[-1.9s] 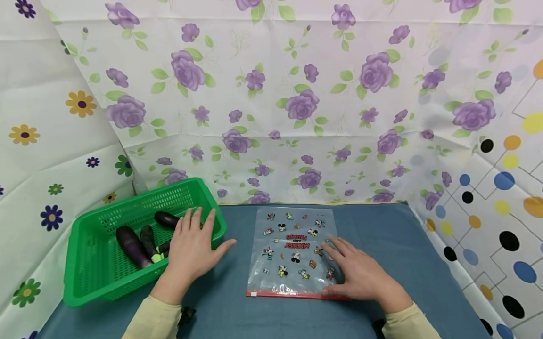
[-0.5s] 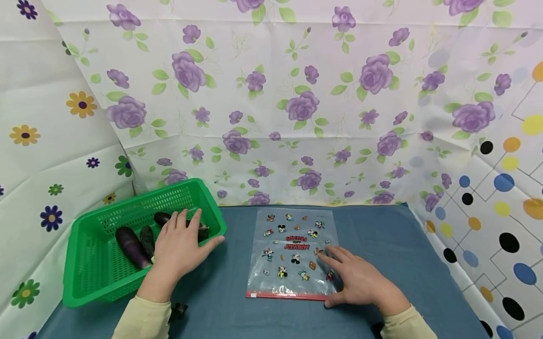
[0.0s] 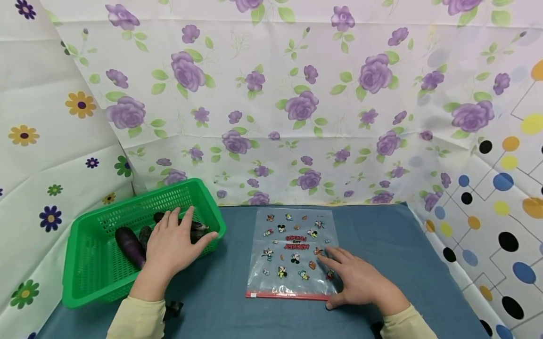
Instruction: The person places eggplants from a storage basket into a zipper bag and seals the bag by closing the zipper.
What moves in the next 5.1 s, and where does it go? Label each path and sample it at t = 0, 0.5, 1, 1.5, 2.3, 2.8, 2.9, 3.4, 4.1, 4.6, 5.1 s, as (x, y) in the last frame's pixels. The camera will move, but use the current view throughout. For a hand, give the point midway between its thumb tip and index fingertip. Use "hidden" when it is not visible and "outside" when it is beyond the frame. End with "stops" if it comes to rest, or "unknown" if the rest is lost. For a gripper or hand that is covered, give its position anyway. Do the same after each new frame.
left hand: (203, 218) (199, 216) (197, 216) (198, 218) (192, 220) (189, 221) (188, 221) (183, 222) (176, 222) stops

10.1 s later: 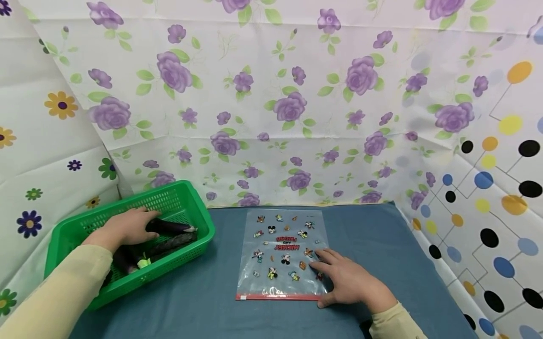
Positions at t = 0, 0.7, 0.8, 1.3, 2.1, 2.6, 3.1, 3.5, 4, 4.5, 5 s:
slender dark purple eggplant: (166, 228) (167, 228) (167, 228) (168, 228) (167, 229) (167, 229) (166, 226) (164, 219) (163, 214) (165, 211) (166, 207)
left hand: (159, 225) (162, 226) (163, 227) (163, 227) (163, 229) (164, 229) (165, 228) (163, 220) (163, 216) (167, 211) (168, 207)

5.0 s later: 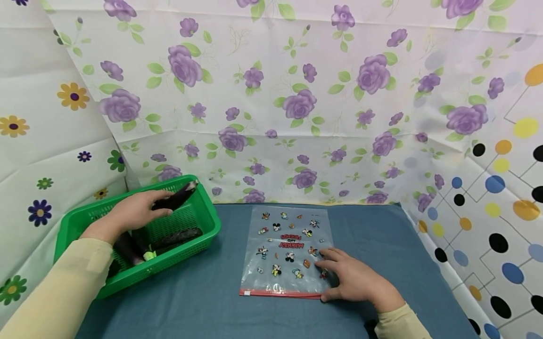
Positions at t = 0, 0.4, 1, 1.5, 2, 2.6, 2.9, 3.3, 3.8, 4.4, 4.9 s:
slender dark purple eggplant: (173, 202) (172, 196) (173, 191) (176, 192) (180, 190) (187, 190) (191, 188) (200, 188) (208, 190) (222, 199) (230, 208)
left hand: (175, 202) (172, 196) (172, 192) (175, 192) (180, 191) (187, 191) (190, 191) (198, 191) (206, 194) (219, 203) (226, 212)

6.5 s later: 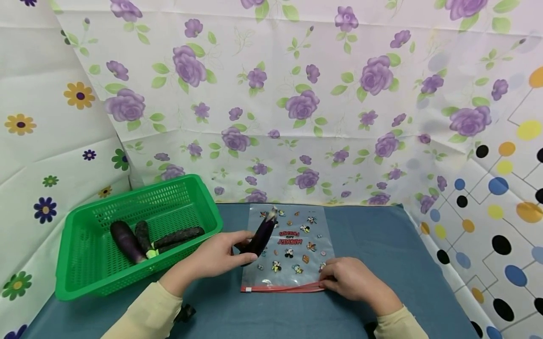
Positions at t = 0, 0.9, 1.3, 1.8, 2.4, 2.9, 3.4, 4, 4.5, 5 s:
slender dark purple eggplant: (257, 243) (268, 261) (271, 267) (277, 276) (282, 285) (283, 288) (284, 293) stops
left hand: (254, 243) (265, 265) (267, 272) (271, 282) (273, 294) (274, 298) (275, 299) (274, 303) (272, 306) (267, 303)

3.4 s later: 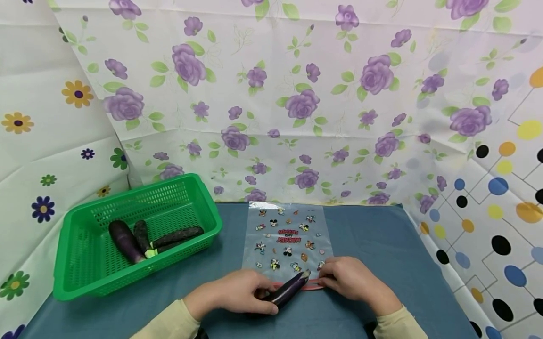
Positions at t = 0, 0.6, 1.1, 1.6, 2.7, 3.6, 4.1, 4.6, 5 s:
slender dark purple eggplant: (283, 293) (282, 298) (282, 299) (281, 296) (270, 286) (267, 279) (265, 274) stops
left hand: (274, 299) (273, 303) (271, 305) (267, 303) (266, 293) (265, 289) stops

